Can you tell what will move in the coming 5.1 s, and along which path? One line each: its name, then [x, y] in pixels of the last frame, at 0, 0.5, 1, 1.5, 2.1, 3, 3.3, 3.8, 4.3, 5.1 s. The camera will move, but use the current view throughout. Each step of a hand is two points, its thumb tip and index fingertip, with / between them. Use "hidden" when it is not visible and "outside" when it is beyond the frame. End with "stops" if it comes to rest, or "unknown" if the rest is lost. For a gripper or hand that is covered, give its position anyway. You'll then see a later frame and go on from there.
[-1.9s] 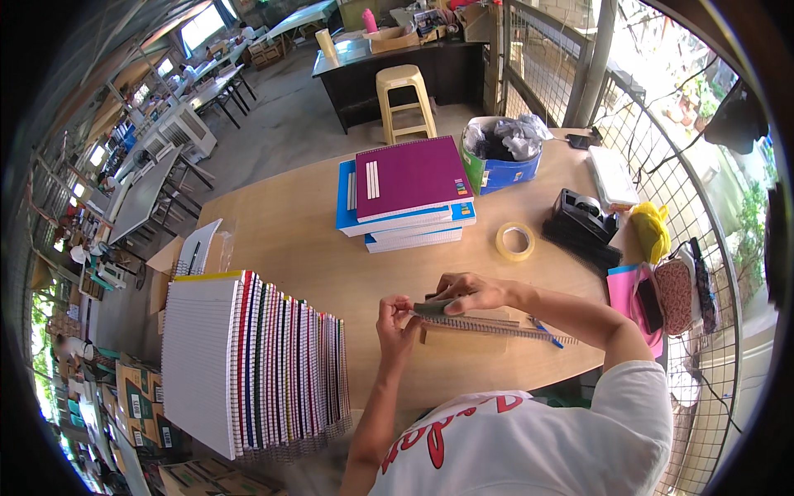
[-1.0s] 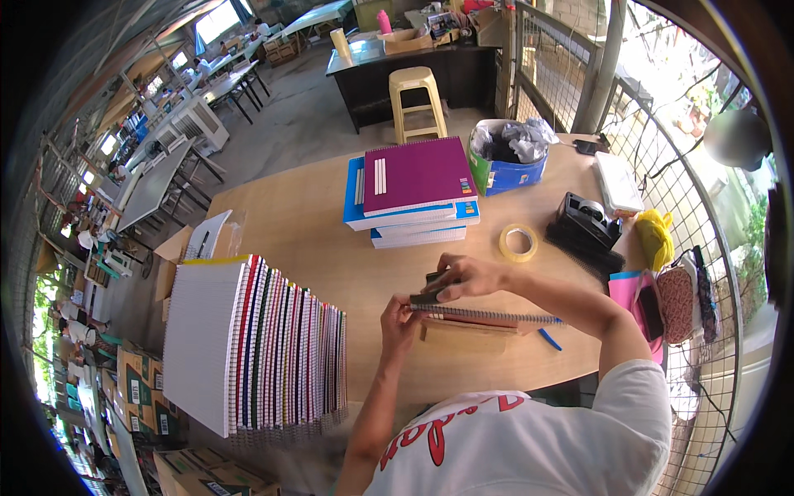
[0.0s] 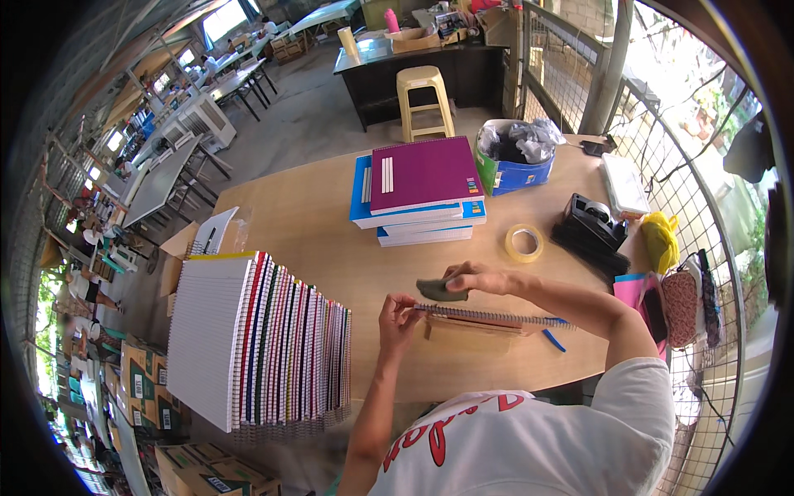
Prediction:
maroon notebook: [479, 322] [496, 317] [527, 320] [542, 325] [516, 323] [526, 321] [528, 321] [521, 325] [490, 316] [207, 364]
dark green rubber pad: [440, 289] [469, 284] stops
blue-handled pliers: [550, 334] [550, 334] [550, 334] [550, 334] [553, 337] [494, 260] [499, 260] [508, 300] [519, 299] [228, 271]
black spiral coil: [494, 316] [503, 310] [530, 312] [538, 316] [516, 313] [530, 312] [533, 314] hidden hidden [269, 351]
left hand: [422, 309]/[409, 302] [444, 302]/[435, 295] [462, 300]/[457, 297] [467, 305]/[462, 304] [460, 309]/[454, 302] [476, 304]/[471, 298] [479, 304]/[474, 299] [497, 299]/[488, 289] [176, 362]/[189, 353] [154, 402]/[155, 369]
right hand: [446, 301]/[442, 300] [553, 304]/[555, 299] [477, 310]/[474, 294] [482, 314]/[483, 298] [555, 337]/[563, 318] [503, 283]/[486, 278] [505, 285]/[488, 281] [500, 318]/[502, 284] [531, 276]/[491, 262] [233, 289]/[240, 260]

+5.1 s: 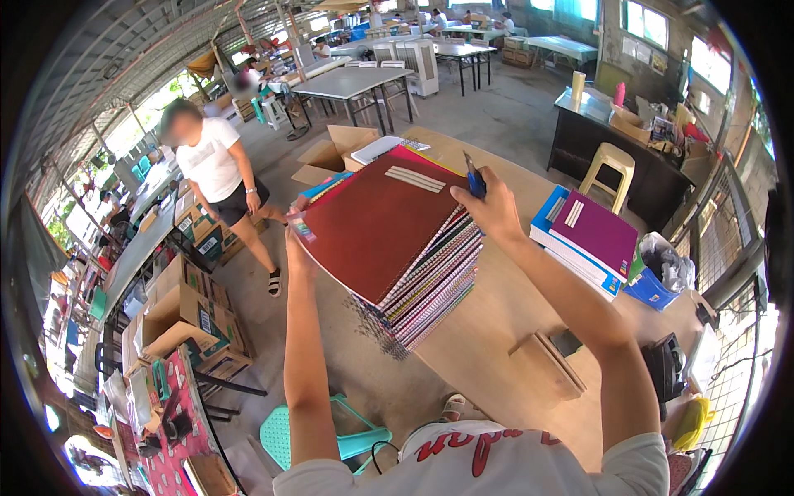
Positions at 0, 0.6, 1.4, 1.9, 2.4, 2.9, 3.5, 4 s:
maroon notebook: [378, 223] [400, 207] [416, 200] stops
blue-handled pliers: [474, 179] [494, 178] [617, 401] [633, 397] stops
purple notebook: [594, 233] [594, 233] [594, 233] [595, 235] [593, 233] [601, 231] [516, 305] [542, 355]
wooden slotted stand: [550, 365] [550, 365] [550, 365] [572, 356] [601, 345] stops
black spiral coil: [422, 258] [414, 245] [451, 224] stops
left hand: [282, 210]/[302, 192] [320, 197]/[323, 194] [597, 256]/[607, 247] [616, 282]/[629, 281] [621, 268]/[634, 266] [566, 233]/[557, 212] [495, 301]/[497, 283] [567, 375]/[584, 347]
right hand: [452, 193]/[470, 181] [463, 188]/[483, 186] [602, 394]/[621, 383] [568, 381]/[573, 360] [643, 296]/[637, 294] [638, 250]/[642, 235] [572, 330]/[575, 325] [574, 392]/[577, 380]

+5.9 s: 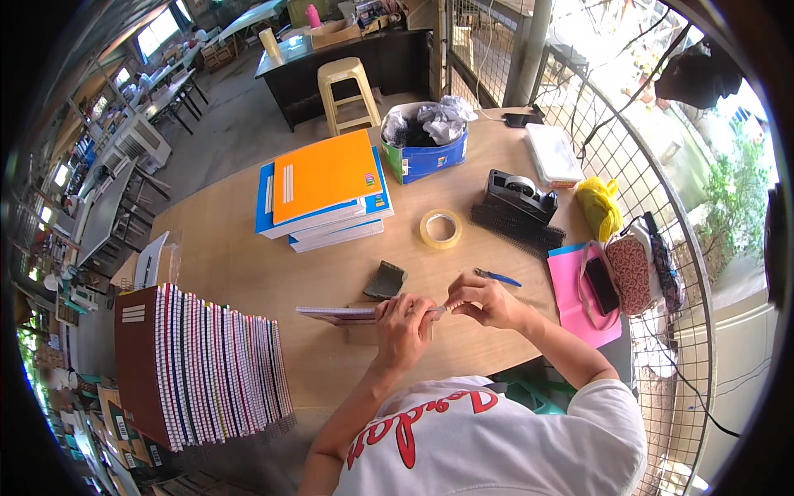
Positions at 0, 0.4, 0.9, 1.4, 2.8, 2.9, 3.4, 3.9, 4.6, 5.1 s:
dark green rubber pad: [385, 280] [385, 280] [385, 280] [377, 283] [457, 289] [460, 297] [455, 298] [454, 268] [476, 266] [476, 266]
left hand: [432, 312]/[431, 307] [431, 309]/[430, 305] [431, 316]/[431, 311] [450, 322]/[443, 320] [440, 323]/[425, 316] [439, 323]/[424, 316] [439, 321]/[423, 314] [440, 318]/[428, 309] [434, 316]/[429, 313] [447, 322]/[438, 315]
right hand: [454, 309]/[450, 303] [455, 313]/[446, 292] [441, 317]/[445, 308] [380, 305]/[375, 274] [463, 305]/[445, 297] [467, 301]/[446, 295] [461, 301]/[445, 293] [454, 296]/[443, 280] [442, 321]/[445, 305] [479, 273]/[462, 255]

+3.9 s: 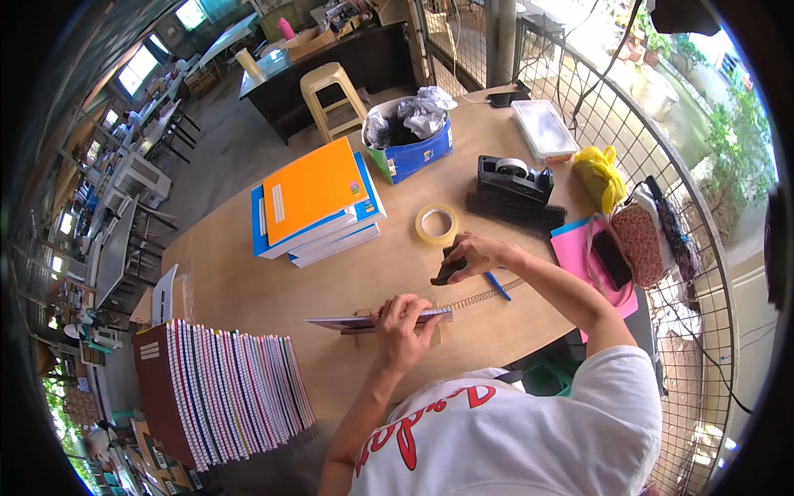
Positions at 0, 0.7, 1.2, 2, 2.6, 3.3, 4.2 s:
dark green rubber pad: [449, 265] [470, 261] [470, 261] [448, 295] [444, 293] [434, 290] [410, 295]
black spiral coil: [484, 295] [489, 301] [490, 310] [480, 308] [465, 312] [461, 314] [434, 313]
left hand: [440, 319]/[425, 312] [433, 317]/[428, 315] [447, 322]/[437, 316] [429, 322]/[417, 319] [435, 324]/[406, 301] [414, 325]/[389, 311] [407, 326]/[374, 306]
right hand: [453, 293]/[442, 278] [442, 321]/[442, 305] [479, 266]/[459, 249] [446, 307]/[448, 297] [437, 304]/[433, 304] [429, 298]/[427, 296] [412, 307]/[421, 295]

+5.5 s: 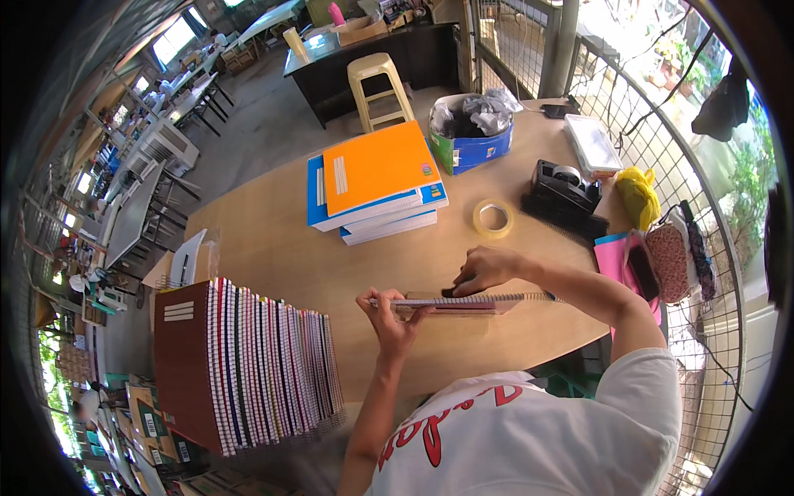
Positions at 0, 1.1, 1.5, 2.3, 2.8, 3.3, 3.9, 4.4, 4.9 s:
dark green rubber pad: [460, 288] [427, 286] [412, 296] [394, 288] [462, 265] stops
blue-handled pliers: [549, 279] [549, 279] [549, 279] [541, 272] [537, 268] [499, 265] [501, 271] [532, 252] [603, 232]
purple notebook: [444, 304] [441, 307] [443, 311] [440, 307] [455, 303] [493, 300] [506, 308] [506, 297] [570, 282]
black spiral coil: [478, 299] [465, 305] [467, 311] [457, 305] [461, 296] [491, 289] [519, 299] [508, 280] [596, 250]
left hand: [438, 311]/[398, 296] [435, 312]/[390, 291] [431, 312]/[386, 291] [388, 303]/[368, 295] [395, 297]/[384, 293] [442, 289]/[430, 275] [458, 292]/[429, 261] [463, 283]/[424, 256] [323, 192]/[304, 193]
right hand: [459, 296]/[463, 288] [425, 292]/[426, 291] [427, 285]/[426, 288] [401, 293]/[407, 283] [532, 267]/[545, 252] [486, 272]/[476, 248] [484, 280]/[476, 273] [507, 270]/[508, 242] [591, 249]/[590, 228]

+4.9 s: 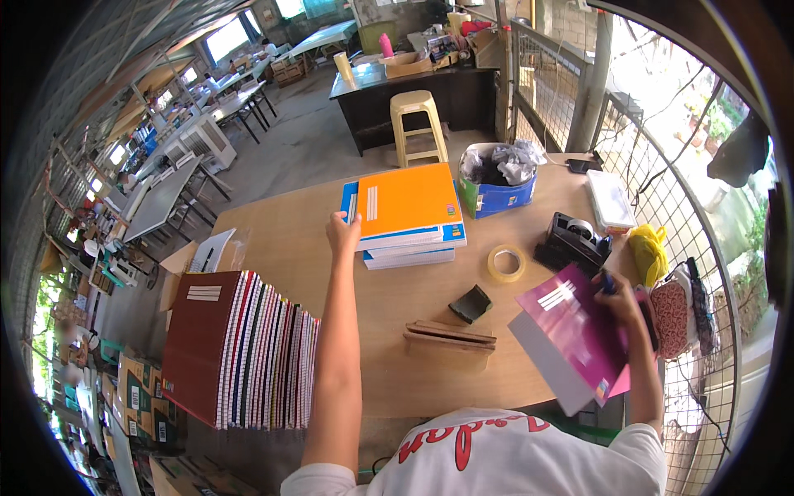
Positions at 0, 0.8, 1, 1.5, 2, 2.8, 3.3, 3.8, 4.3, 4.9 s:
blue-handled pliers: [607, 283] [525, 211] [503, 256] [462, 318] [503, 339] [530, 349] [560, 335] stops
purple notebook: [573, 329] [561, 347] stops
orange notebook: [407, 200] [449, 210] [417, 267] [389, 298] [437, 328] [428, 326] [434, 324] [436, 323] [434, 321] [435, 330]
black spiral coil: [602, 303] [592, 336] stops
black spiral coil: hidden hidden hidden hidden hidden hidden [570, 284] [536, 305] [510, 335] [531, 330]
left hand: [368, 212]/[351, 210] [398, 226]/[388, 208] [380, 286]/[372, 270] [374, 309]/[369, 293] [405, 334]/[405, 317] [516, 323]/[507, 315] [508, 316]/[505, 299] [501, 316]/[500, 313] [498, 316]/[498, 311] [495, 336]/[495, 334]
right hand: [598, 302]/[600, 283] [503, 234]/[520, 213] [474, 281]/[489, 277] [442, 322]/[451, 315] [495, 343]/[500, 333] [511, 371]/[526, 346] [561, 274]/[563, 269] [535, 307]/[522, 295] [511, 330]/[510, 310] [516, 329]/[513, 324]

